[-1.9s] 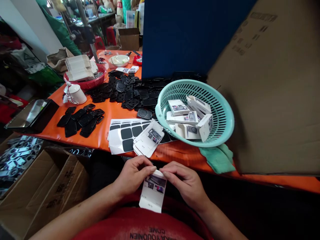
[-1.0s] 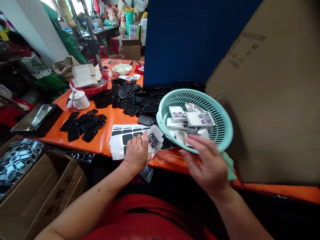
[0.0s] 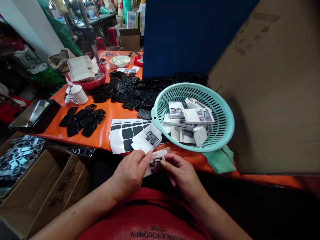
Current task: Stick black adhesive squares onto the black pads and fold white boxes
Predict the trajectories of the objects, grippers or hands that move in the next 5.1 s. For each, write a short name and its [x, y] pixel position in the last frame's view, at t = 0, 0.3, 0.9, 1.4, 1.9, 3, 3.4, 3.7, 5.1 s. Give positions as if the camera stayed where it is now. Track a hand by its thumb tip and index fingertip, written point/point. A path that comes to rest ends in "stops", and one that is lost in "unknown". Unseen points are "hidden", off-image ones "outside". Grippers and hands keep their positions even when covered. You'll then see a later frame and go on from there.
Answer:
white printed box: [155, 162] [155, 163] [155, 188] [152, 192] [153, 193] [192, 147] [208, 127] stops
white printed box: [149, 139] [149, 139] [149, 139] [149, 139] [149, 139] [149, 139] [147, 141] [145, 144] [153, 185]
left hand: [147, 165]/[154, 154] [153, 173]/[152, 155] [157, 178]/[153, 169] [154, 171]/[152, 173] [160, 166]/[152, 169] [148, 148]/[139, 127] [139, 149]/[138, 130] [145, 154]/[142, 137] [153, 173]/[153, 162]
right hand: [160, 161]/[160, 161] [156, 162]/[155, 164] [166, 174]/[163, 177] [162, 174]/[160, 172] [161, 171]/[162, 175] unknown

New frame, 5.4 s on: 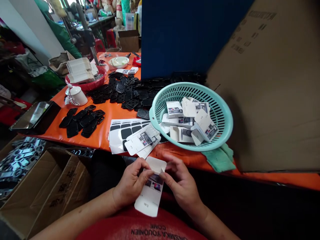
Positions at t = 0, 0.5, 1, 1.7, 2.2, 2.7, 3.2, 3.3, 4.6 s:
white printed box: [151, 187] [152, 191] [151, 191] [152, 190] [182, 96] [179, 100] stops
white printed box: hidden hidden hidden [143, 139] [144, 140] [151, 153] [149, 172] [150, 175] [150, 193]
left hand: [151, 170]/[150, 170] [155, 165]/[152, 167] [158, 166]/[153, 168] [151, 169]/[151, 166] [143, 149]/[138, 129] [141, 161]/[144, 149] [152, 171]/[148, 160] [153, 174]/[146, 152] [155, 169]/[149, 170]
right hand: [162, 172]/[161, 161] [160, 171]/[160, 170] [161, 172]/[161, 175] [162, 174]/[160, 164] [173, 145]/[171, 134] [151, 157]/[154, 158] [162, 163]/[161, 158] [164, 166]/[163, 161] [157, 175]/[156, 174]

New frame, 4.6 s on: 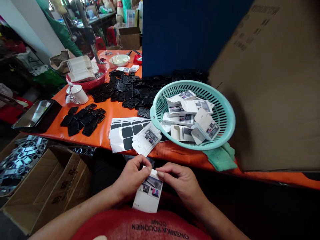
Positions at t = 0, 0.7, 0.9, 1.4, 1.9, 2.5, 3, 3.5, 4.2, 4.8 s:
white printed box: [150, 191] [149, 192] [169, 148] [165, 117] stops
white printed box: [147, 138] [147, 138] [147, 138] [149, 139] [146, 148] [154, 156] [150, 163] [152, 177] [149, 185] [150, 187]
left hand: [155, 168]/[149, 169] [145, 165]/[149, 171] [146, 149]/[140, 133] [151, 152]/[141, 130] [142, 160]/[143, 141] [143, 167]/[148, 152] [150, 171]/[150, 166] [149, 170]/[147, 154] [151, 166]/[150, 167] [153, 168]/[153, 170]
right hand: [157, 173]/[156, 172] [158, 182]/[156, 174] [183, 145]/[187, 133] [164, 155]/[161, 147] [151, 155]/[153, 141] [156, 159]/[156, 160] [156, 164]/[154, 163] [164, 169]/[159, 166] [160, 170]/[159, 171] [160, 177]/[159, 176]

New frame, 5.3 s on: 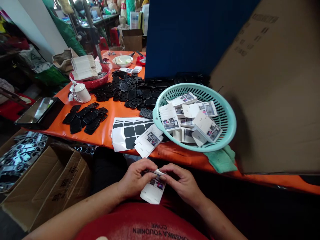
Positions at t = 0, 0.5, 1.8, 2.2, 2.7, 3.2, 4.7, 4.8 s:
white printed box: [154, 187] [201, 107] [192, 104] stops
white printed box: [150, 140] [150, 139] [155, 149] [151, 168] [151, 180] [152, 184] [188, 118] [188, 118]
white printed box: hidden hidden hidden [146, 143] [146, 143] [146, 143] [153, 154] [154, 157]
left hand: [157, 175]/[158, 173] [153, 150]/[142, 129] [148, 154]/[153, 142] [152, 167]/[147, 147] [150, 163]/[149, 154] [156, 162]/[153, 165] [147, 160]/[146, 146] [146, 162]/[147, 149]
right hand: [161, 176]/[159, 173] [215, 120]/[231, 104] [152, 151]/[151, 153] [165, 157]/[163, 153] [158, 166]/[157, 159] [159, 167]/[158, 168] [155, 158]/[158, 152] [156, 159]/[161, 158]

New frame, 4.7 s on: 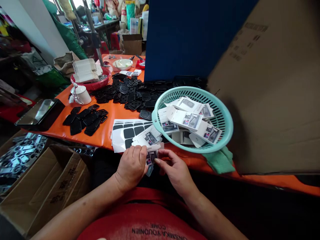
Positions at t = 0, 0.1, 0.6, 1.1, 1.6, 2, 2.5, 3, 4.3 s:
white printed box: [153, 155] [154, 157] [152, 168] [151, 173] [150, 181] [151, 186] [152, 187] [152, 187] [181, 101]
left hand: [146, 161]/[146, 147] [146, 163]/[147, 150] [153, 169]/[149, 168] [152, 170]/[150, 154] [149, 164]/[146, 167] [153, 168]/[150, 167] [155, 163]/[150, 165] [155, 168]/[151, 169] [146, 151]/[142, 130]
right hand: [155, 158]/[157, 153] [156, 159]/[160, 158] [162, 162]/[160, 157] [160, 169]/[158, 167] [155, 168]/[157, 171] [158, 171]/[158, 172] [158, 168]/[159, 168] [160, 171]/[160, 173] [166, 153]/[162, 147]

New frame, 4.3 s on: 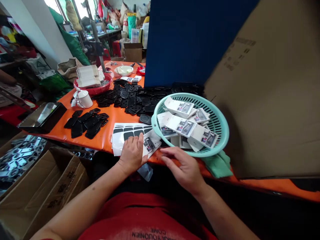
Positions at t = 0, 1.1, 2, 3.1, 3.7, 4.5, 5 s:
white printed box: [147, 145] [154, 166] [150, 177] [144, 192] [188, 109] [190, 123] [190, 123]
white printed box: hidden [148, 143] [148, 143] [148, 143] [150, 144] [155, 156] [150, 167]
left hand: [146, 154]/[142, 134] [149, 178]/[151, 168] [151, 166]/[150, 164] [148, 170]/[144, 175] [148, 154]/[143, 136] [145, 166]/[150, 153] [147, 178]/[150, 170]
right hand: [165, 157]/[161, 151] [153, 168]/[153, 174] [160, 166]/[160, 155] [152, 180]/[149, 177] [193, 134]/[197, 124] [156, 161]/[156, 160] [152, 169]/[150, 171]

